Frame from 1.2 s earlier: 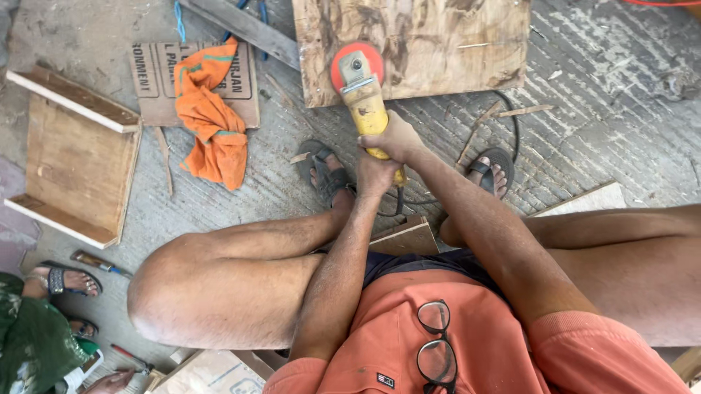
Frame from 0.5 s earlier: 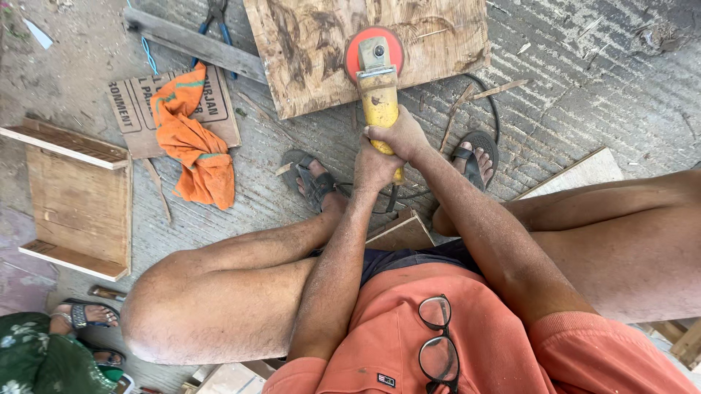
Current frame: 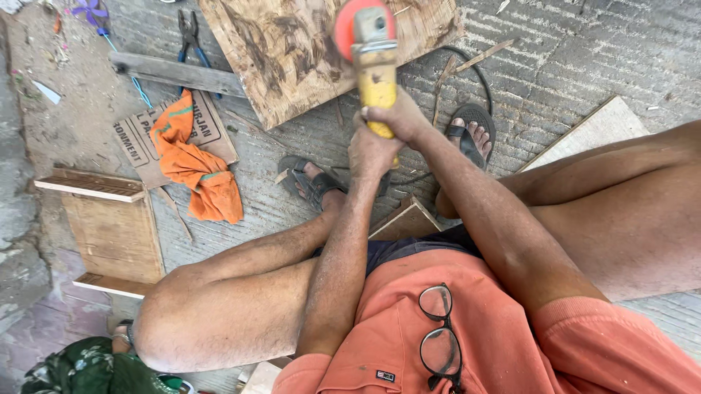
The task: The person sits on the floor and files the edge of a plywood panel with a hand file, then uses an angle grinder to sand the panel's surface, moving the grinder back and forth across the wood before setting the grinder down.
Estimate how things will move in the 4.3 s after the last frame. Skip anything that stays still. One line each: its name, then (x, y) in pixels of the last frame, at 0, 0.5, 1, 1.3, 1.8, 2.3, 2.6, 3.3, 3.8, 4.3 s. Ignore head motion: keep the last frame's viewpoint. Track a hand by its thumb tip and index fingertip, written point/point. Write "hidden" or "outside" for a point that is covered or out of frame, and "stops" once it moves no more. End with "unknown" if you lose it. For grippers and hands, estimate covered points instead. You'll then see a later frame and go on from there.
yellow angle grinder with red disc: (376, 77) (383, 81) (411, 54) (383, 69) (380, 63) (372, 66) (377, 68) (388, 69) (409, 59) (418, 66)
left hand: (408, 135)/(359, 110) (416, 137)/(365, 109) (439, 117)/(390, 87) (421, 121)/(368, 98) (413, 121)/(358, 93) (410, 122)/(359, 98) (413, 122)/(360, 98) (423, 121)/(392, 98) (423, 138)/(377, 88) (419, 164)/(388, 117)
right hand: (364, 114)/(375, 94) (368, 116)/(380, 95) (388, 87)/(396, 72) (366, 103)/(377, 84) (363, 100)/(376, 82) (360, 105)/(377, 87) (363, 104)/(380, 84) (369, 104)/(385, 89) (389, 64)/(393, 58) (428, 57)/(403, 56)

